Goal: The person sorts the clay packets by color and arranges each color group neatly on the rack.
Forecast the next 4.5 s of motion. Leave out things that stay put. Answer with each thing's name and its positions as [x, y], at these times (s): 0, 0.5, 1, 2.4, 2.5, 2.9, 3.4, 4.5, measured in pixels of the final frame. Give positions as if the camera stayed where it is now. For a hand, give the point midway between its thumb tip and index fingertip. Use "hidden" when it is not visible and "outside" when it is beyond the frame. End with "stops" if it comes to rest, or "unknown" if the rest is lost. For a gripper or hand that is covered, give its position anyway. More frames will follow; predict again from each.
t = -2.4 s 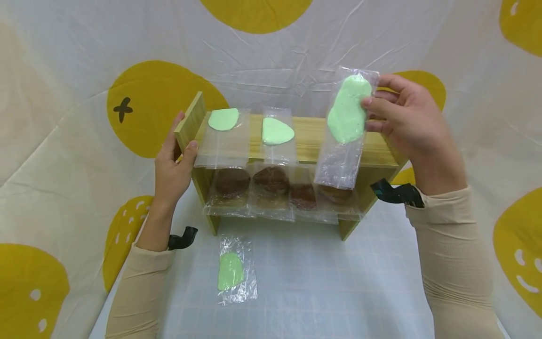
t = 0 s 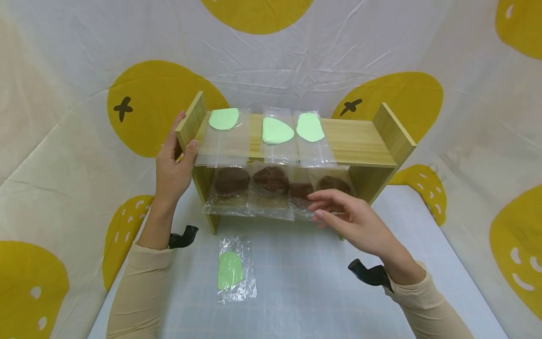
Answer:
green clay packet: [235, 269] [235, 269] [235, 269] [236, 269] [236, 269] [237, 268] [239, 263] [246, 263]
right hand: [313, 210] [285, 246] [273, 247] [243, 243] [243, 244] [244, 244] [244, 238] [256, 242]

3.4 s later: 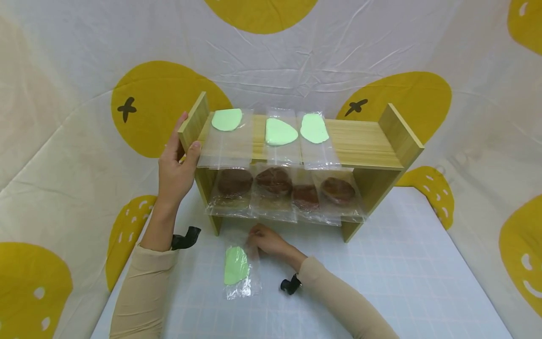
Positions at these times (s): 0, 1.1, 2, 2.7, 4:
green clay packet: [241, 266] [248, 265] [309, 274] [377, 235] [373, 128]
right hand: [247, 240] [259, 243] [323, 256] [402, 212] [387, 97]

